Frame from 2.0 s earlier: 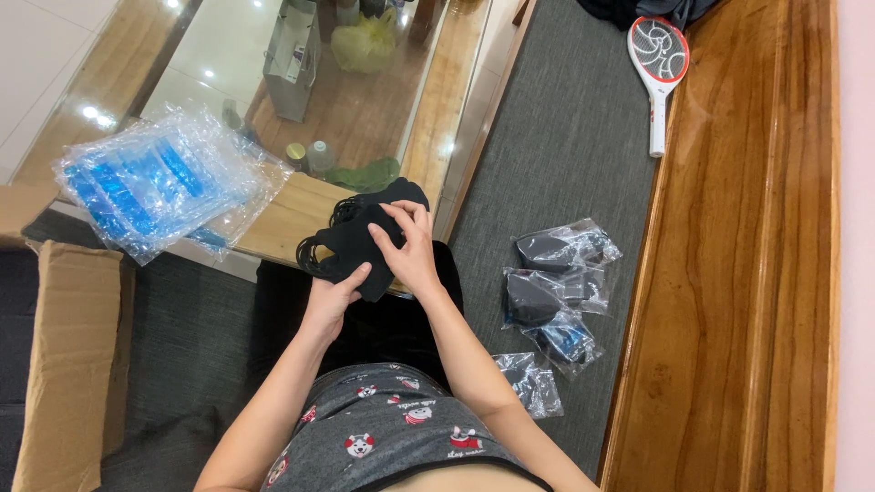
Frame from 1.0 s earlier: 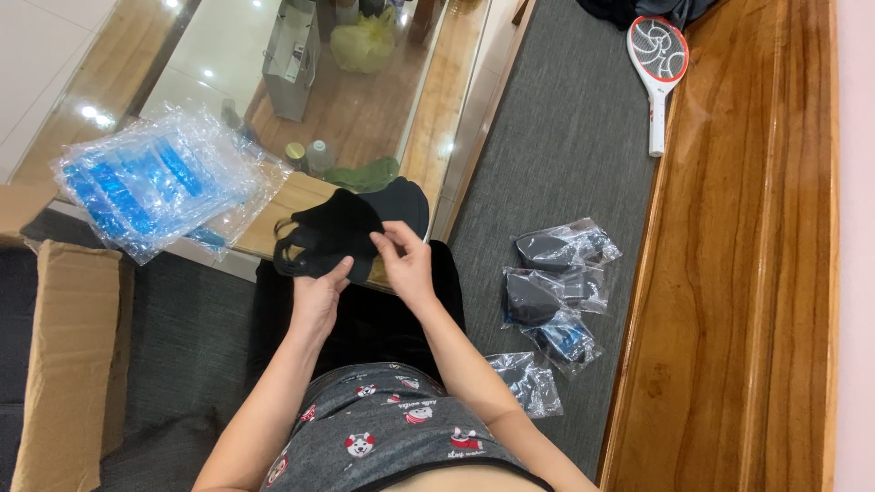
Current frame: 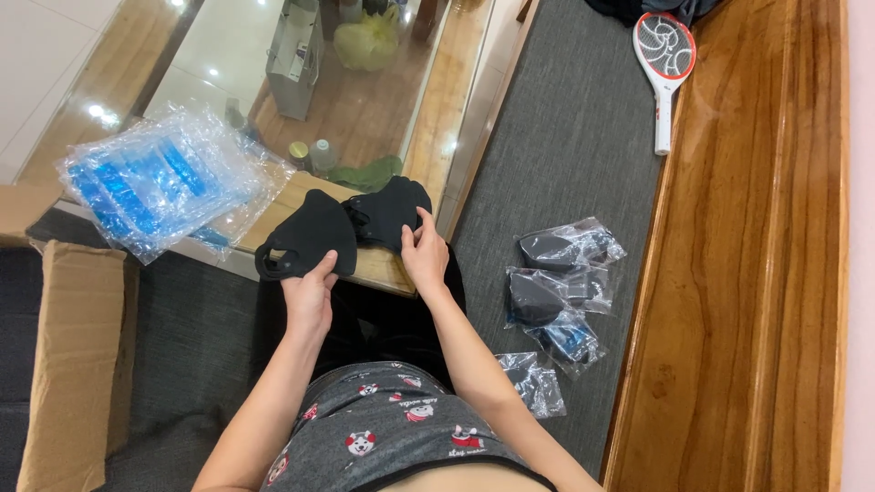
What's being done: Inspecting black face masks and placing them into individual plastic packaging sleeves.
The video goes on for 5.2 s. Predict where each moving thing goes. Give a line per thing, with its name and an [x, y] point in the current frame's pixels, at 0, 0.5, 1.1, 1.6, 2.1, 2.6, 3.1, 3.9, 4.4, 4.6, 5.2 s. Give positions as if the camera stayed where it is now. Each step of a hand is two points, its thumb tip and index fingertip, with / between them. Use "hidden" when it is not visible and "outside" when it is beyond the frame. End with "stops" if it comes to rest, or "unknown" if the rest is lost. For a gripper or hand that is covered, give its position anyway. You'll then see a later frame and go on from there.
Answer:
black face mask: [313, 236] [321, 236] [348, 243] [352, 249] [326, 239] [338, 228] [389, 212] [392, 210] [394, 197] stops
black face mask: hidden hidden hidden hidden hidden hidden [297, 238] [325, 239] [353, 249] [352, 250] [330, 237]
left hand: [341, 246]/[303, 239] [345, 247]/[318, 243] [362, 256]/[342, 241] [369, 269]/[350, 251] [352, 258]/[337, 245] [358, 262]/[336, 242] [323, 247]/[297, 238] [346, 248]/[323, 238] [370, 266]/[346, 248] [371, 268]/[349, 250] [353, 256]/[332, 243]
right hand: [409, 229]/[419, 212] [407, 229]/[417, 209] [387, 214]/[391, 195] [371, 227]/[376, 224] [359, 248]/[370, 245] [379, 236]/[381, 231] [414, 227]/[415, 227] [408, 231]/[418, 213] [380, 220]/[384, 204] [378, 227]/[380, 210] [359, 253]/[366, 243]

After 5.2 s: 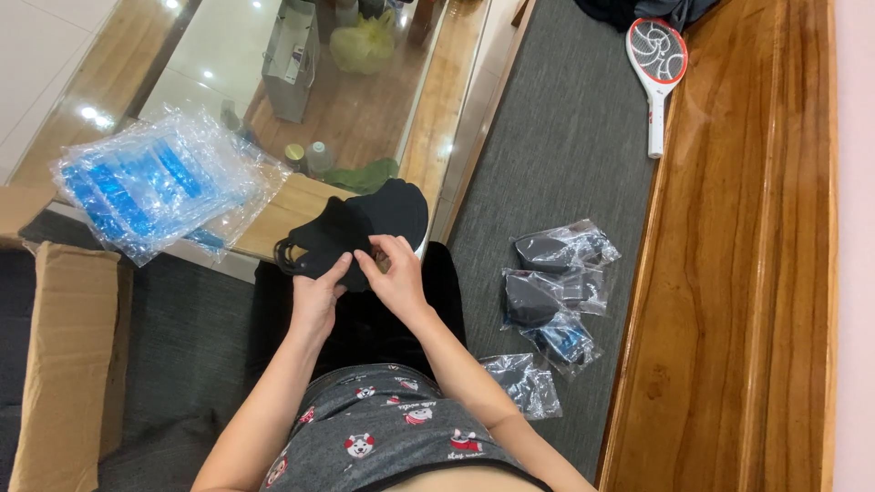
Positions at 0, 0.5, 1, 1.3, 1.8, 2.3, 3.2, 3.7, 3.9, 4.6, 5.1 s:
black face mask: [328, 239] [370, 210] [389, 214] [392, 214] [396, 195] [396, 195] hidden hidden hidden hidden hidden
black face mask: hidden [300, 241] [301, 240] [317, 242] [348, 248] [347, 251] [351, 223] [387, 215] [388, 215] [391, 214] [395, 204]
black face mask: hidden hidden hidden hidden hidden hidden hidden [293, 241] [301, 241] [322, 243] [351, 253]
left hand: [351, 259]/[331, 245] [329, 254]/[304, 242] [329, 251]/[299, 241] [340, 252]/[313, 242] [366, 263]/[343, 245] [368, 267]/[350, 249] [346, 263]/[326, 250] [328, 248]/[293, 245] [330, 248]/[298, 243] [341, 253]/[320, 246] [367, 271]/[354, 257]
right hand: [358, 256]/[365, 246] [394, 225]/[394, 224] [408, 229]/[418, 217] [408, 231]/[423, 212] [380, 220]/[386, 200] [370, 230]/[371, 207] [384, 227]/[386, 221] [409, 221]/[414, 214] [411, 224]/[416, 212] [406, 223]/[413, 208] [369, 228]/[370, 208]

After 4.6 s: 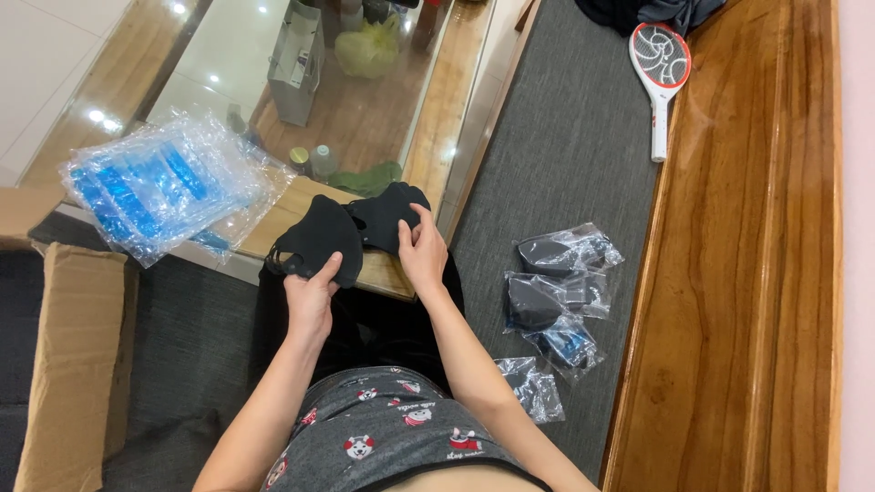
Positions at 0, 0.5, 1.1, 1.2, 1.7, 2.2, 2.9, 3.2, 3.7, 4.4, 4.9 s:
black face mask: [321, 242] [351, 252] [327, 241] [330, 238] [354, 223] [389, 217] [397, 204] stops
black face mask: hidden hidden hidden hidden hidden [307, 241] [320, 241] [332, 242] [349, 245] [349, 252] [339, 237]
left hand: [341, 253]/[321, 246] [367, 271]/[354, 258] [349, 259]/[335, 250] [354, 261]/[335, 248] [344, 264]/[332, 256] [331, 252]/[312, 241] [340, 255]/[323, 245] [351, 258]/[334, 248] [363, 270]/[347, 253] [364, 271]/[351, 258] [352, 264]/[337, 252]
right hand: [406, 224]/[413, 208] [369, 228]/[371, 208] [358, 253]/[364, 240] [362, 250]/[366, 242] [390, 224]/[391, 218] [406, 226]/[412, 221] [399, 225]/[403, 215] [369, 232]/[370, 215] [365, 231]/[372, 203] [369, 230]/[378, 212] [361, 250]/[365, 243]

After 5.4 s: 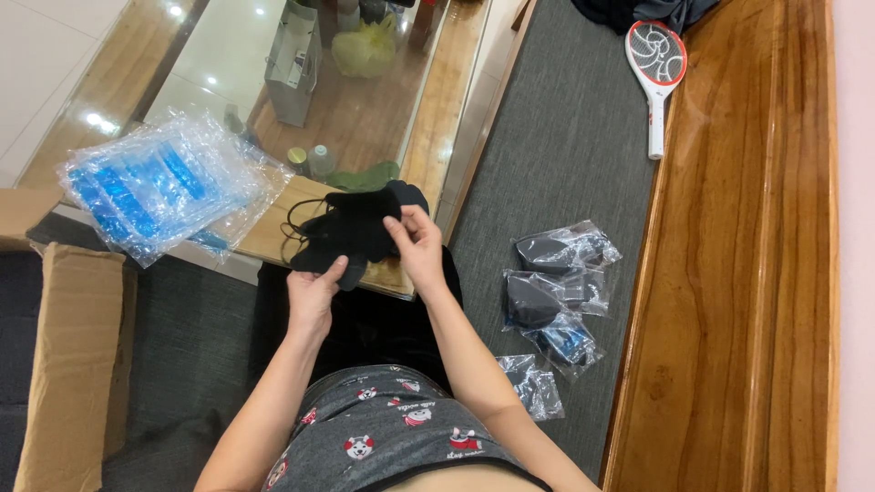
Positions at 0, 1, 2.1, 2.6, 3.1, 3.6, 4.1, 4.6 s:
black face mask: [360, 223] [382, 218] hidden hidden hidden hidden hidden hidden
black face mask: [325, 260] [309, 240] [355, 221] [387, 222] [387, 221] hidden hidden hidden
left hand: [345, 261]/[332, 252] [329, 251]/[312, 241] [351, 261]/[330, 246] [332, 264]/[316, 244] [333, 263]/[320, 243] [338, 252]/[326, 232] [372, 232]/[365, 180] [371, 243]/[379, 212]
right hand: [387, 221]/[388, 216] [403, 218]/[413, 206] [384, 224]/[389, 220] [410, 222]/[413, 216] [396, 226]/[423, 201] [393, 229]/[432, 204] [378, 240]/[418, 214] [376, 249]/[410, 209]

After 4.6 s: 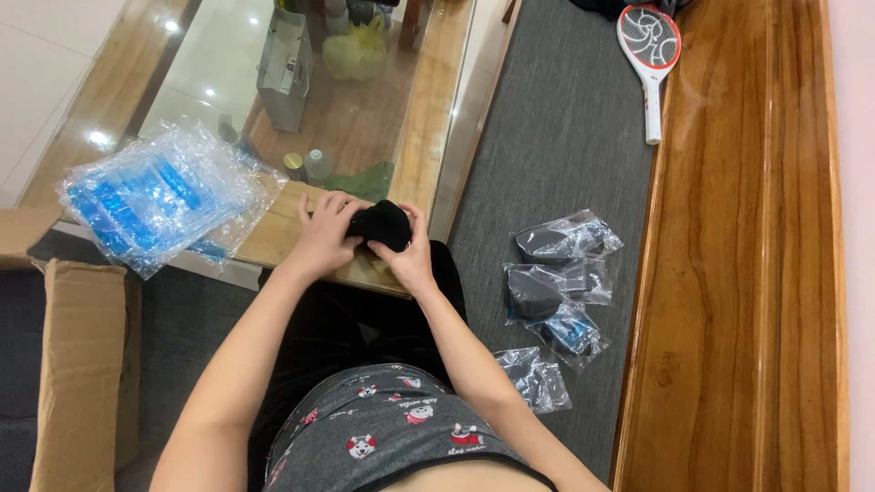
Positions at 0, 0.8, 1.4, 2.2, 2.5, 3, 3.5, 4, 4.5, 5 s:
stack of black face masks: [376, 225] [371, 229] [369, 233] [371, 232] [373, 236] [374, 241] [373, 239] [371, 225] [353, 236] [348, 232]
left hand: [362, 243]/[367, 211] [358, 251]/[369, 199] [349, 255]/[365, 216] [355, 256]/[367, 214] [353, 259]/[369, 220] [352, 263]/[370, 224] [351, 266]/[372, 222] [371, 241]/[339, 202] [340, 222]/[342, 214] [340, 221]/[342, 218]
right hand: [366, 247]/[398, 206] [371, 248]/[385, 219] [381, 250]/[383, 223] [379, 247]/[384, 218] [377, 251]/[379, 223] [379, 255]/[381, 230] [379, 255]/[383, 230] [376, 236]/[386, 219] [357, 242]/[360, 227] [347, 241]/[359, 223]

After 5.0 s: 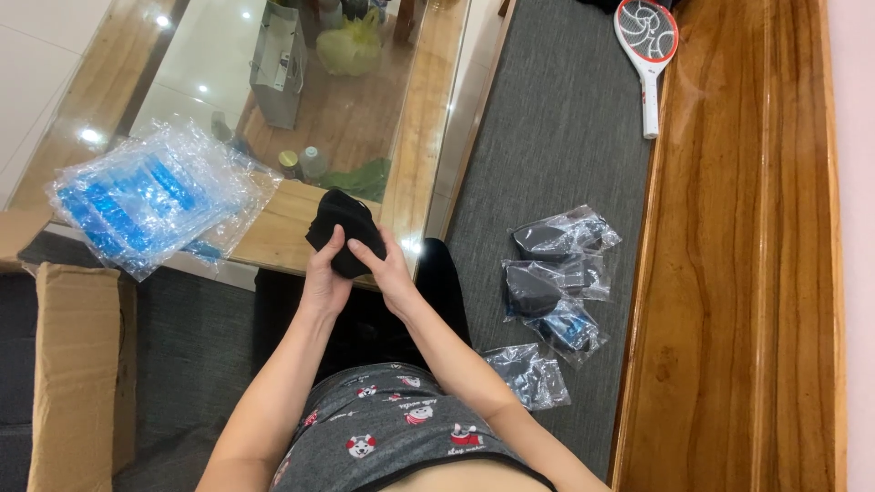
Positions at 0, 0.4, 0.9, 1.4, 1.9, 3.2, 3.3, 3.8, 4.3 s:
stack of black face masks: [347, 234] [350, 231] [375, 224] [367, 227] [367, 231] [392, 239] [392, 239] [388, 247] [387, 253]
clear plastic sleeve with blue print: hidden hidden [150, 185] [143, 190] [154, 197] [329, 212] [329, 211] [322, 202] [335, 187]
left hand: [339, 223]/[341, 219] [351, 221]/[338, 213] [233, 223]/[196, 195] [214, 219]/[182, 202] [197, 208]/[185, 198] [358, 247]/[361, 246] [357, 241]/[362, 237] [350, 230]/[349, 230] [356, 231]/[356, 228]
right hand: [346, 243]/[358, 224] [351, 233]/[361, 229] [377, 223]/[383, 224] [372, 226]/[377, 226] [369, 229]/[375, 232] [390, 236]/[403, 232] [392, 238]/[404, 232] [389, 244]/[398, 244] [386, 248]/[395, 249]

